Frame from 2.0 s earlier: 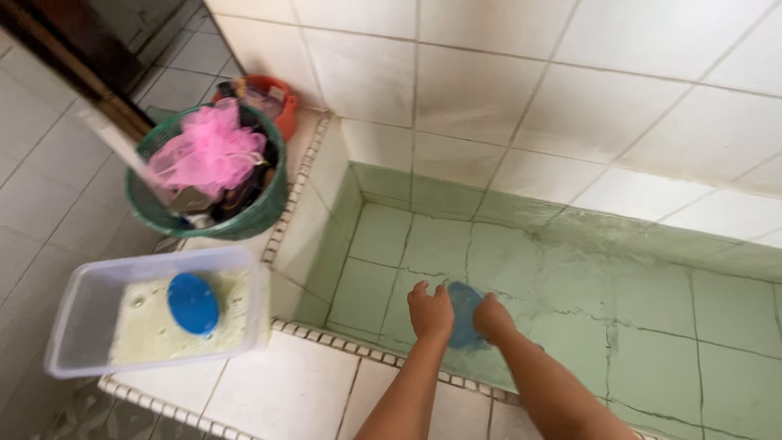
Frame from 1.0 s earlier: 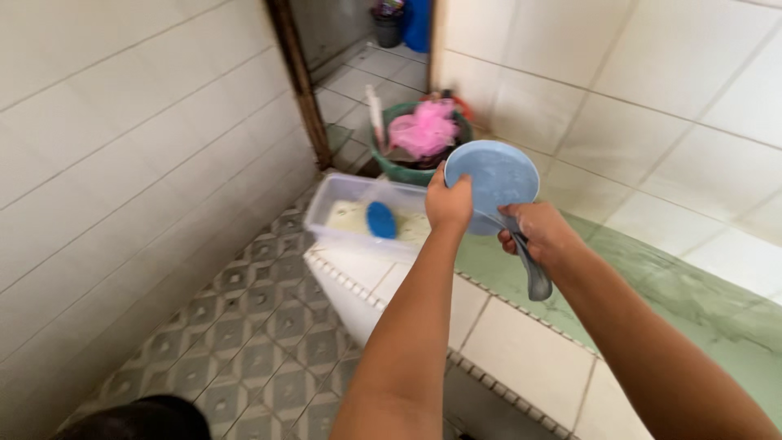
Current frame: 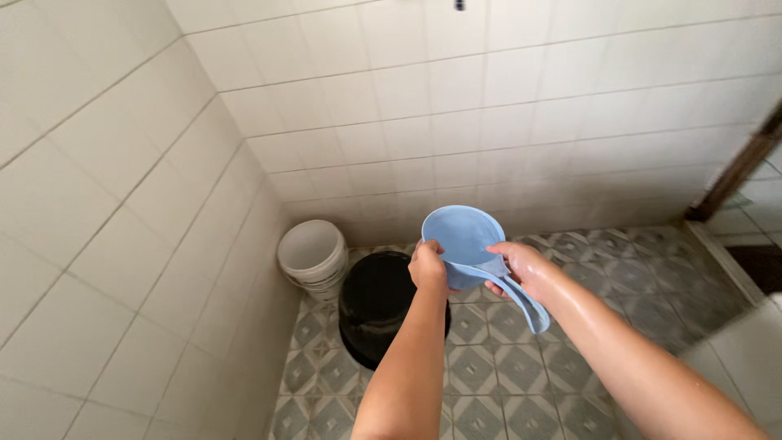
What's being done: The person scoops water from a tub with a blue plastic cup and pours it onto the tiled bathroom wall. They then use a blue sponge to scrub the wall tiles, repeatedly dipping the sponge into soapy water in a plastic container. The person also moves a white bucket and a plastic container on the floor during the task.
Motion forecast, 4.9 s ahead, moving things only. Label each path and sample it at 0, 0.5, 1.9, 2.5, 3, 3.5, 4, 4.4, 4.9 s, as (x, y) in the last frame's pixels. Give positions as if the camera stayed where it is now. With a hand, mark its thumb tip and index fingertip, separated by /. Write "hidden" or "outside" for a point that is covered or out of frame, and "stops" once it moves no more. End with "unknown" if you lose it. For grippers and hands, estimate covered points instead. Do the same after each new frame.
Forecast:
light blue plastic water dipper: (466, 247) (389, 227) (361, 153) (380, 186) (386, 194) (385, 79) (403, 243) (346, 110) (321, 112)
left hand: (439, 247)/(430, 237) (381, 236)/(370, 233) (344, 152)/(352, 156) (364, 186)/(373, 191) (358, 150)/(371, 151) (357, 70)/(368, 75) (367, 146)/(378, 152) (289, 85)/(292, 88) (284, 103)/(293, 113)
right hand: (487, 249)/(487, 268) (407, 204)/(402, 213) outside (388, 189)/(404, 200) (392, 165)/(390, 169) (393, 61)/(393, 68) (401, 224)/(400, 226) (348, 119)/(347, 119) (321, 114)/(319, 114)

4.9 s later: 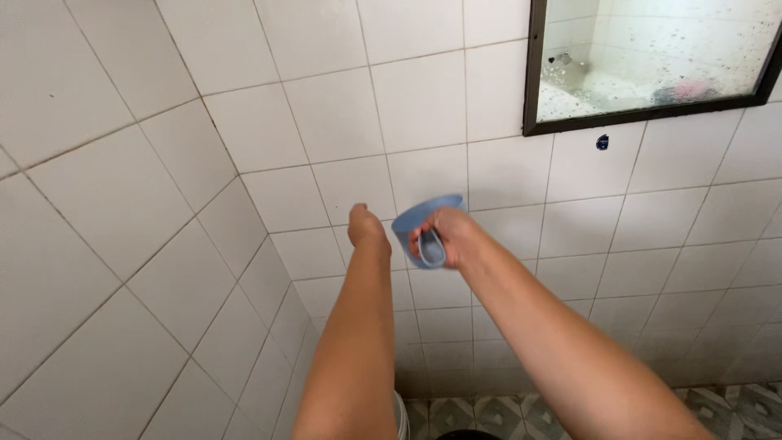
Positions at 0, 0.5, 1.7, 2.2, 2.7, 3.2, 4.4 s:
light blue plastic water dipper: (425, 225) (436, 286) outside hidden hidden hidden hidden
left hand: (362, 204)/(368, 214) (403, 277)/(407, 284) outside/(687, 374) unknown
right hand: (425, 227)/(422, 227) (438, 330)/(431, 320) outside unknown

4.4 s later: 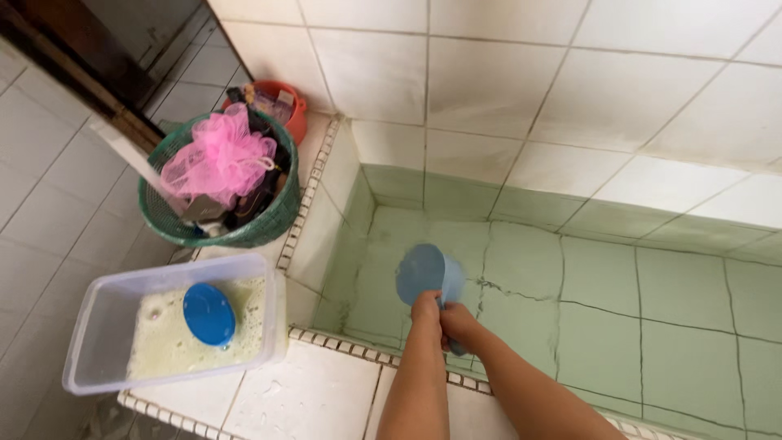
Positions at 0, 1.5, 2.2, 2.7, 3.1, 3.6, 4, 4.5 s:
light blue plastic water dipper: (429, 276) outside outside hidden hidden outside outside hidden
left hand: (434, 287)/(433, 299) outside outside unknown
right hand: (432, 313)/(434, 317) outside outside outside outside outside outside unknown

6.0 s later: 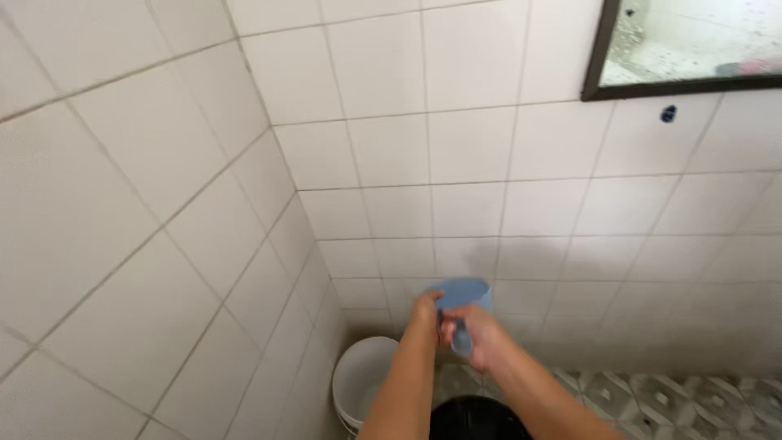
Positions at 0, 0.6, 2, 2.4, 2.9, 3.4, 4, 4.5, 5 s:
light blue plastic water dipper: (462, 302) (481, 233) (541, 399) outside outside hidden hidden hidden hidden
left hand: (439, 289)/(444, 302) (447, 243)/(445, 245) (535, 411)/(513, 383) outside outside unknown
right hand: (446, 309)/(446, 313) (491, 217)/(497, 219) (532, 428)/(535, 429) outside outside unknown

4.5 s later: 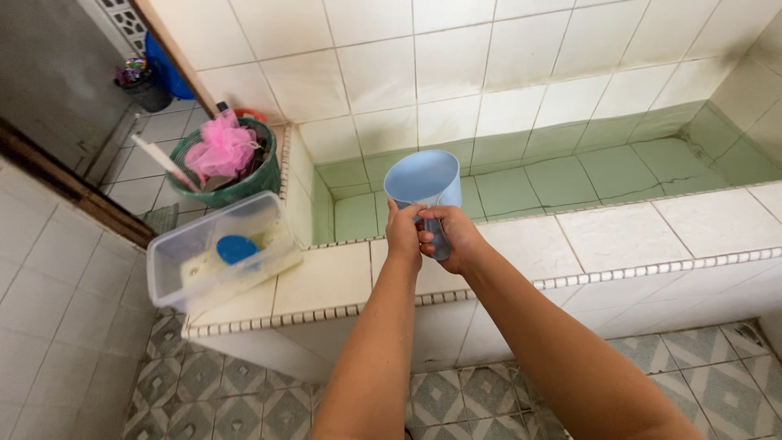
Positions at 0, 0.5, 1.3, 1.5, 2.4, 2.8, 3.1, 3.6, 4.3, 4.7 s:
light blue plastic water dipper: (424, 185) (399, 189) (414, 214) (397, 208) (375, 101) (277, 145) (165, 306) outside outside hidden
left hand: (420, 206)/(391, 196) (388, 202)/(380, 200) (417, 217)/(416, 234) (403, 209)/(400, 232) (373, 127)/(374, 140) (270, 162)/(278, 183) (116, 336)/(121, 350) outside unknown
right hand: (424, 211)/(421, 217) (394, 209)/(388, 217) (417, 245)/(424, 244) (408, 229)/(413, 234) (372, 144)/(375, 147) (295, 207)/(301, 205) (194, 382)/(206, 378) outside outside unknown

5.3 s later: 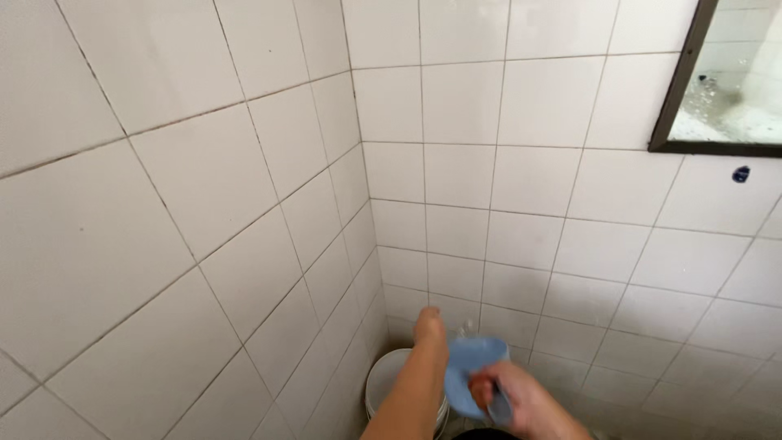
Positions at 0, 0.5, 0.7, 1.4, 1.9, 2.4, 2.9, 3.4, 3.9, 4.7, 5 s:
light blue plastic water dipper: (474, 373) (468, 218) (527, 181) outside (542, 378) outside outside outside hidden hidden hidden
left hand: (435, 304)/(435, 310) (450, 240)/(452, 242) (474, 202)/(475, 204) (486, 369)/(482, 380) (496, 360)/(500, 365) outside outside outside unknown
right hand: (475, 368)/(484, 372) (492, 221)/(484, 223) (528, 180)/(528, 179) outside (543, 376)/(547, 379) outside outside outside unknown

